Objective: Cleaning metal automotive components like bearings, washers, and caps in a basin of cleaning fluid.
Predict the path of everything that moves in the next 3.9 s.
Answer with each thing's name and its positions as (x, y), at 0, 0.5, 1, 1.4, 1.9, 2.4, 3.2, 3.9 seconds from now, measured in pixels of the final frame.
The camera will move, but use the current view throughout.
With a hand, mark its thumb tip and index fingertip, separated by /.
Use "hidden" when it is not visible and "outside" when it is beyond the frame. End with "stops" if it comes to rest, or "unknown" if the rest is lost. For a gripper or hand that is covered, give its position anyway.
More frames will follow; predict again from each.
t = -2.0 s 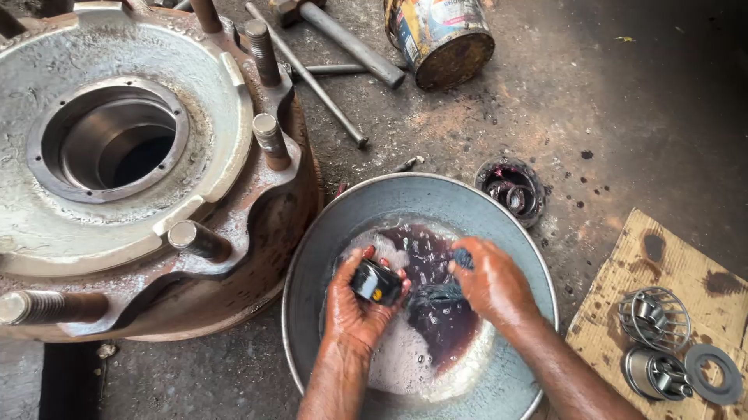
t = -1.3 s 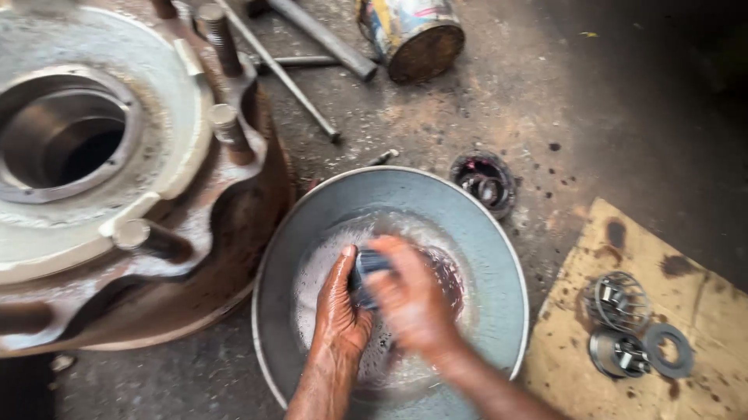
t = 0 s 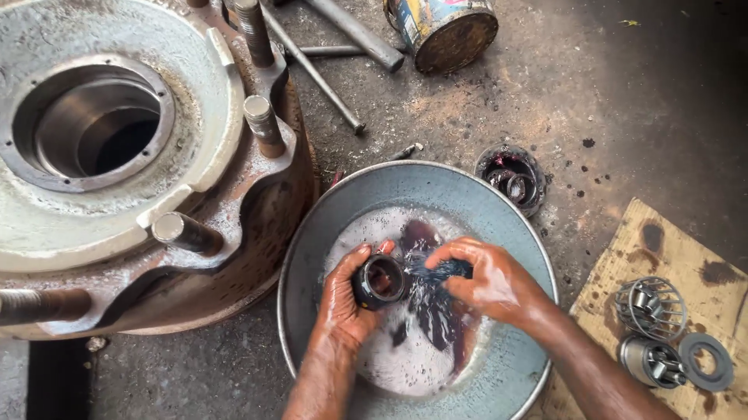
dark metal spacer sleeve: (380, 281) (391, 285) (381, 269) (363, 262) (383, 287) (380, 279) (362, 272) (401, 278)
dark blue cleaning rag: (442, 272) (398, 280) (403, 303) (415, 306) (390, 279) (424, 306) (404, 312) (407, 278)
left hand: (361, 249)/(368, 247) (381, 243)/(401, 251) (354, 232)/(376, 228) (325, 237)/(351, 219) (380, 249)/(391, 235) (357, 247)/(345, 232) (335, 241)/(362, 235) (388, 251)/(407, 252)
right hand: (454, 288)/(435, 268) (408, 282)/(401, 254) (429, 288)/(416, 316) (436, 296)/(424, 270) (385, 273)/(385, 248) (421, 271)/(425, 259) (424, 319)/(408, 293) (430, 280)/(418, 252)

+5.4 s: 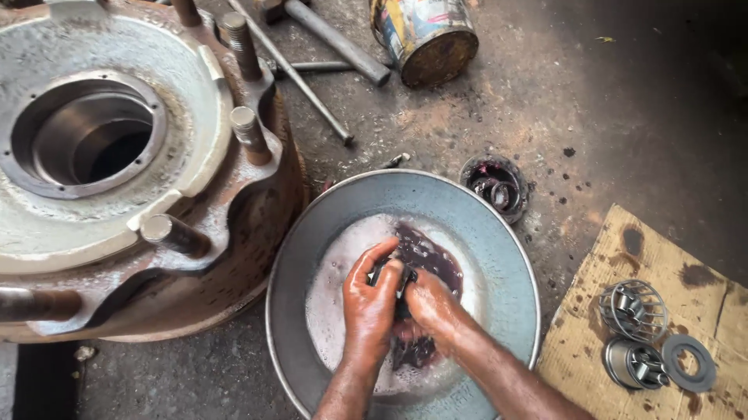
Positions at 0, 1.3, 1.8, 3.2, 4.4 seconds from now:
dark metal spacer sleeve: (395, 286) (414, 287) (405, 289) (362, 273) (388, 298)
dark blue cleaning rag: (407, 297) (429, 273) (409, 275) (400, 319) (394, 297)
left hand: (395, 263)/(397, 243) (419, 263)/(417, 264) (410, 285)/(407, 263) (331, 239)/(368, 231) (386, 270)/(395, 264)
right hand: (401, 278)/(389, 283) (437, 281)/(435, 255) (407, 289)/(419, 273) (410, 334)/(402, 291) (399, 301)/(399, 305)

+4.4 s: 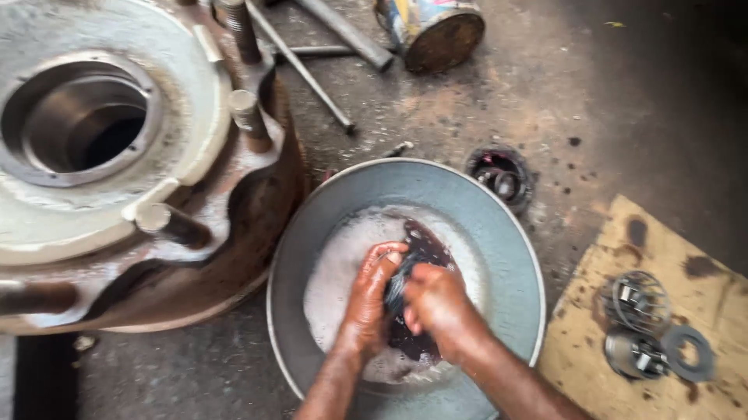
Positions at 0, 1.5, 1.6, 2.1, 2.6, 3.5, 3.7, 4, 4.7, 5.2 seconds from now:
dark metal spacer sleeve: (395, 286) (414, 277) (402, 273) (382, 261) (390, 273) (441, 248) (555, 214) (728, 279) (707, 303) (707, 303)
dark blue cleaning rag: (400, 286) (419, 309) (418, 310) (431, 285) hidden hidden (426, 298) stops
thin metal shim ring: (501, 181) (501, 181) (501, 181) (501, 181) (501, 181) (501, 181) (501, 181) (505, 182) (512, 186) (469, 213)
left hand: (394, 258)/(403, 252) (416, 258)/(413, 248) (414, 266)/(402, 247) (360, 236)/(378, 245) (380, 259)/(389, 254) (388, 253)/(410, 240) (368, 238)/(384, 236) (353, 248)/(360, 252) (363, 248)/(373, 251) (404, 236)/(416, 227)
right hand: (405, 290)/(405, 293) (396, 281)/(393, 297) (403, 275)/(406, 289) (448, 285)/(436, 274) (404, 266)/(393, 238) (406, 279)/(430, 221) (505, 231)/(544, 194) (702, 272)/outside (506, 204)/(520, 204) (504, 210)/(505, 212)

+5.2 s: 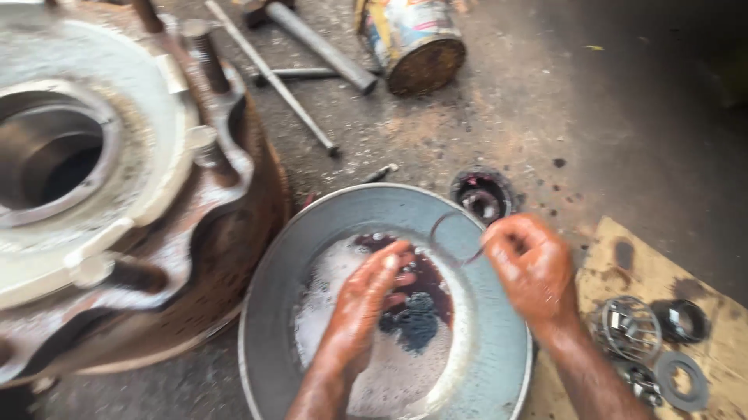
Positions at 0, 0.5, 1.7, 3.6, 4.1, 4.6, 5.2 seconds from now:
dark blue cleaning rag: (413, 321) (390, 319) (416, 313) hidden hidden (423, 289) (397, 297)
thin metal shim ring: (457, 238) (353, 272) (400, 299) hidden hidden hidden hidden
left hand: (392, 260)/(404, 249) (361, 269)/(368, 270) (378, 289)/(398, 293) unknown
right hand: (493, 234)/(495, 235) (390, 362)/(384, 318) (426, 308)/(419, 284) unknown

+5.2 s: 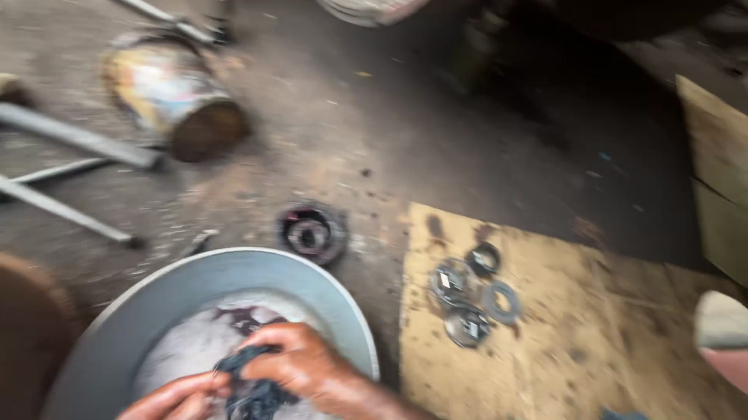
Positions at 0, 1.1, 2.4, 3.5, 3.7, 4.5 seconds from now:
dark blue cleaning rag: (254, 383) (270, 383) stops
thin metal shim ring: hidden (206, 352) hidden (487, 242) (490, 257) (486, 255)
left hand: (202, 395)/(213, 381) (160, 366)/(190, 355) (180, 373)/(192, 363) (139, 406)/(152, 397) (145, 398)/(158, 390) (137, 402)/(149, 394)
right hand: (249, 374)/(238, 362) (254, 353)/(251, 341) (440, 232)/(443, 227) (503, 241)/(500, 238) (503, 254)/(501, 250) (482, 265)/(498, 238)

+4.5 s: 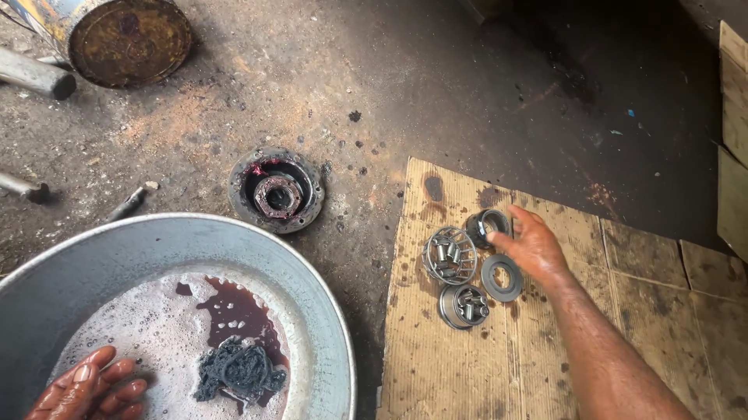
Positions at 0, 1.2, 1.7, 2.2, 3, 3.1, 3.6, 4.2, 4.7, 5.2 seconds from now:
dark metal spacer sleeve: (489, 229) (488, 225) (487, 226) (486, 227) (441, 232) (399, 266) (277, 363) (275, 385) (272, 375) (280, 374)
thin metal shim ring: (494, 225) (494, 222) (493, 222) (492, 224) (411, 254) (393, 261) (370, 317) (308, 350) (297, 350) (309, 346)
left hand: (90, 370)/(105, 358) (95, 369)/(111, 357) (98, 370)/(113, 358) (96, 371)/(111, 361) (318, 351)/(306, 304) (387, 366)/(324, 281) (318, 391)/(248, 308) (319, 413)/(258, 317) outside/(250, 307) (324, 419)/(267, 303)
right hand: (489, 237)/(510, 207) (494, 234)/(516, 220) (485, 239)/(512, 212) (484, 241)/(512, 212) (448, 250)/(454, 208) (438, 279)/(411, 245) (370, 339)/(360, 262) outside/(318, 290) outside/(311, 285) (350, 340)/(341, 294)

